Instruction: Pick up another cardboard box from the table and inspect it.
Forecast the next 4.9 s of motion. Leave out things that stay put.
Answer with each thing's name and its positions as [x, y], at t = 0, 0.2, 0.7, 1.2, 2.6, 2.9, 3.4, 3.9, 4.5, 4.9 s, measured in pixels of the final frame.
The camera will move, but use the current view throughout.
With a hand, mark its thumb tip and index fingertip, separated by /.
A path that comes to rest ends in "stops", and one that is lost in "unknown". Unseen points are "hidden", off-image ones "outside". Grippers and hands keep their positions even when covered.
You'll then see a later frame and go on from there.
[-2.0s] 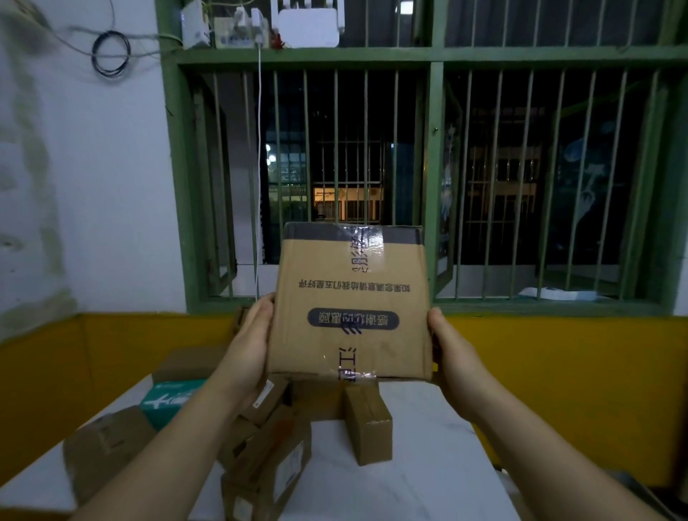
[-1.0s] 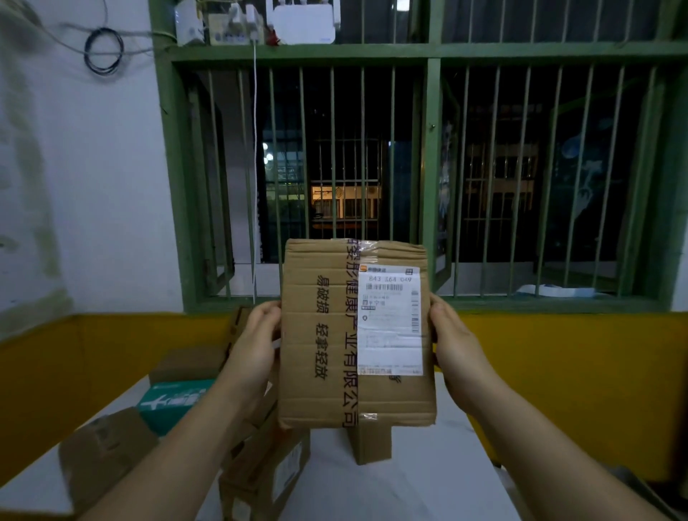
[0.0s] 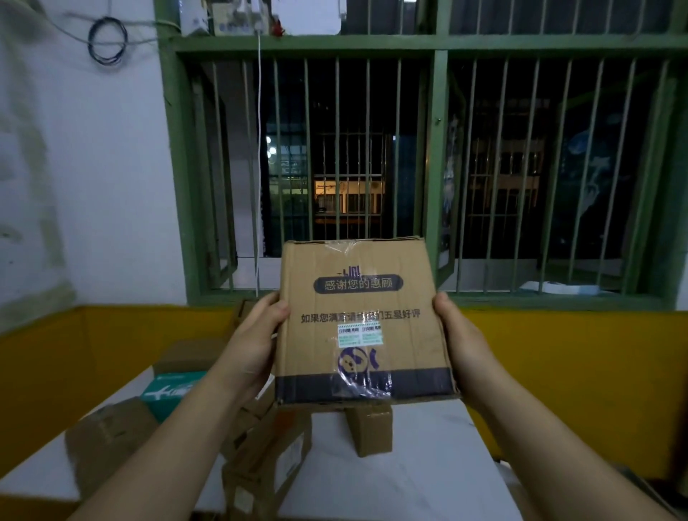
cardboard box with dark stripe and black Chinese print: [363, 322] [362, 319] [355, 316] [362, 350] [365, 296] [365, 290] [362, 289] [351, 297] [372, 305] [368, 300]
left hand: [291, 297]/[297, 289] [277, 289]/[299, 293] [271, 283]/[284, 286] [253, 288]/[291, 292] [308, 298]/[299, 270] [292, 295]/[295, 267] [271, 292]/[289, 275] [285, 307]/[294, 290] [289, 305]/[285, 278] [310, 296]/[302, 275]
right hand: [432, 292]/[406, 301] [440, 292]/[407, 301] [434, 296]/[419, 295] [454, 286]/[407, 296] [398, 315]/[440, 282] [422, 305]/[437, 270] [445, 302]/[432, 286] [423, 308]/[434, 287] [426, 316]/[441, 300] [435, 301]/[431, 283]

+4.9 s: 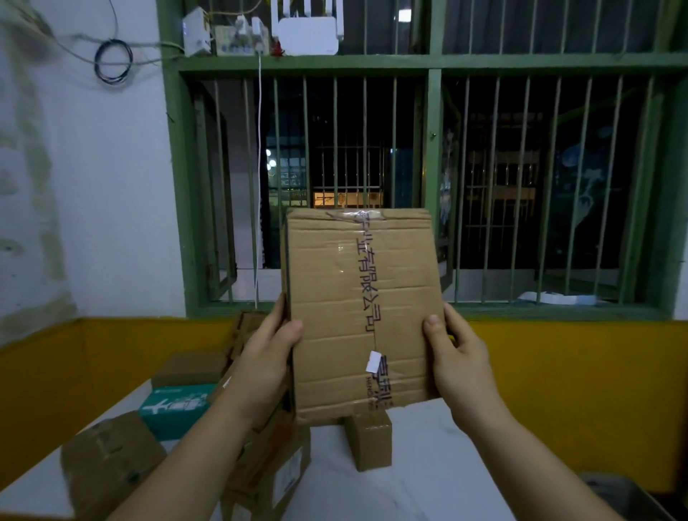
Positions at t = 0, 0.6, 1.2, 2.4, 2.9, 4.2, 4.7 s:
cardboard box with dark stripe and black Chinese print: [364, 313] [351, 307] [343, 322] [357, 314] [345, 319] [351, 315] [362, 316]
left hand: [308, 309]/[300, 289] [258, 301]/[286, 297] [264, 315]/[277, 301] [269, 304]/[295, 304] [282, 334]/[289, 316] [270, 309]/[281, 291] [274, 308]/[294, 293]
right hand: [429, 313]/[426, 296] [437, 311]/[423, 297] [412, 327]/[426, 299] [440, 313]/[424, 301] [420, 311]/[427, 298] [423, 313]/[421, 287] [442, 320]/[431, 303]

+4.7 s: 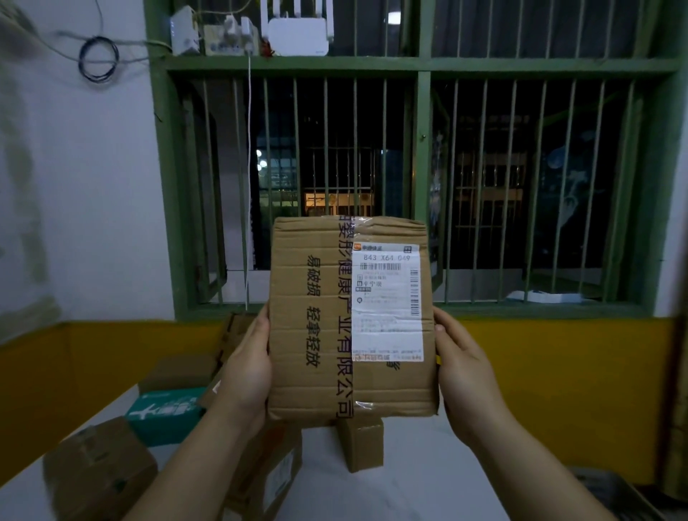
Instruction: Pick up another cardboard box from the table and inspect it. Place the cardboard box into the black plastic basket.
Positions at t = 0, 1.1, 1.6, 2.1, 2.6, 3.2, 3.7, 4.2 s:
cardboard box with dark stripe and black Chinese print: [353, 317] [653, 361] [601, 357] [572, 350] [565, 389] [543, 505] outside outside
left hand: [264, 310]/[285, 294] [557, 338]/[565, 336] [536, 341]/[537, 341] [525, 342]/[526, 344] [532, 379]/[536, 383] [514, 499]/[520, 498] outside outside
right hand: [432, 320]/[421, 303] outside [667, 363]/[650, 354] [625, 356]/[610, 353] [597, 386]/[584, 387] [573, 503]/[562, 503] outside outside

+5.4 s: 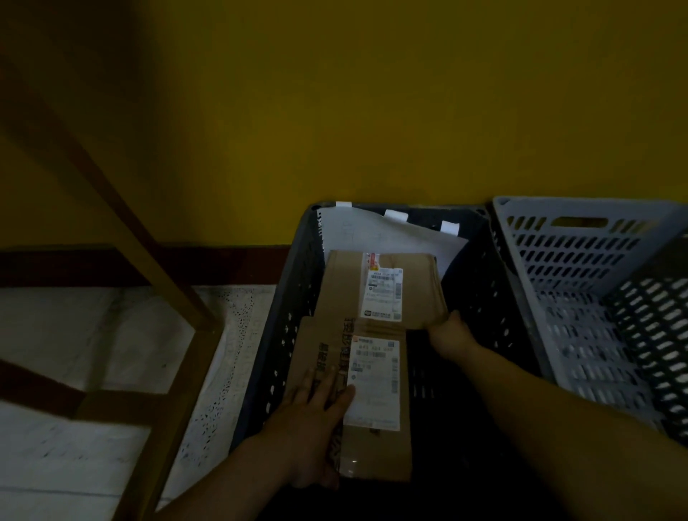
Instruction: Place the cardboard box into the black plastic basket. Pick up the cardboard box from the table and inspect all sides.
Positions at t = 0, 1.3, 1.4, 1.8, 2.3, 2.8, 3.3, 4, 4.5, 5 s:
cardboard box with dark stripe and black Chinese print: [349, 397] [353, 414] [353, 412] [350, 399] [352, 395] [355, 399] [355, 399] [355, 399] hidden hidden
left hand: [342, 480]/[355, 377] [346, 474]/[364, 410] [348, 474]/[365, 407] [344, 472]/[360, 388] [357, 475]/[352, 377] unknown
right hand: [429, 324]/[452, 315] [431, 338]/[428, 319] [434, 326]/[428, 310] [430, 323]/[423, 307] [398, 341]/[410, 331] unknown

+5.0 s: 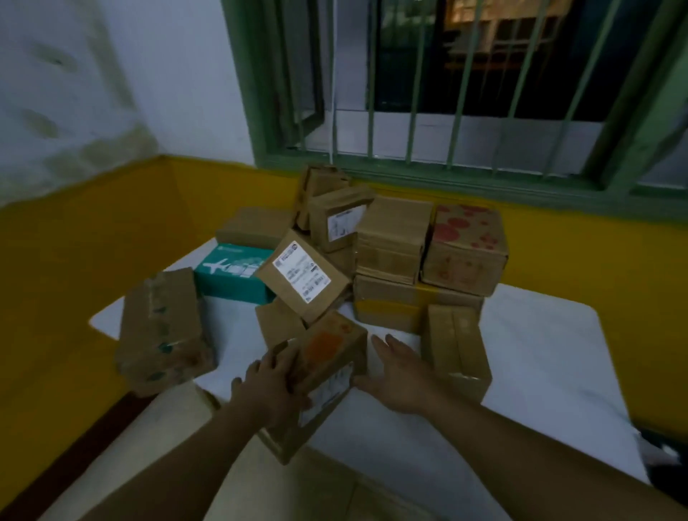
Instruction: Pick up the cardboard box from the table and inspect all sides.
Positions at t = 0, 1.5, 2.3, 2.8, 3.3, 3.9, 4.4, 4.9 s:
oblong cardboard box with orange and red print: [313, 381] [505, 188] [550, 52] [541, 57] [563, 67] [511, 179] [501, 160] [507, 155]
left hand: [319, 399]/[298, 339] [420, 189]/[449, 193] [404, 33]/[449, 17] [393, 39]/[438, 22] [389, 53]/[433, 47] [377, 20]/[456, 81] [406, 90]/[442, 120] [400, 71]/[462, 95]
right hand: [351, 373]/[370, 327] [638, 200]/[648, 153] outside outside outside unknown

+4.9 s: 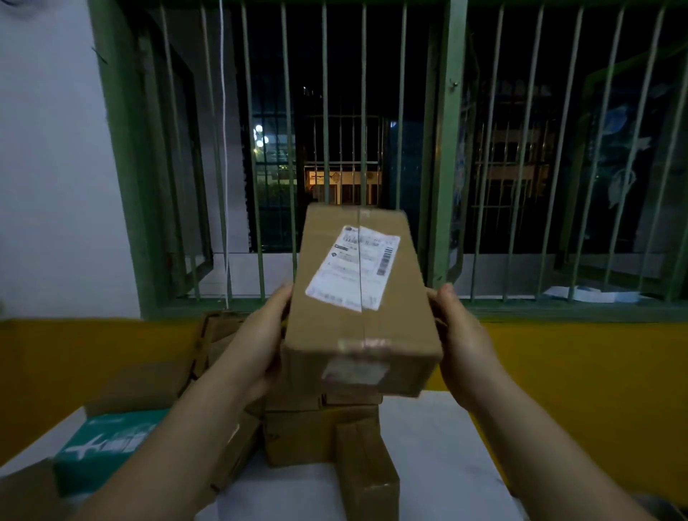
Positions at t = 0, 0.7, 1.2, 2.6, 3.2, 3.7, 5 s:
left hand: [293, 281]/[327, 288] [305, 288]/[304, 283] [305, 310]/[299, 270] [308, 299]/[311, 276] [287, 290]/[314, 287] [318, 305]/[320, 290] [304, 294]/[308, 275]
right hand: [435, 282]/[401, 290] [414, 296]/[405, 290] [396, 307]/[407, 273] [401, 308]/[416, 279] [423, 299]/[414, 273] [397, 307]/[379, 293] [420, 302]/[416, 282]

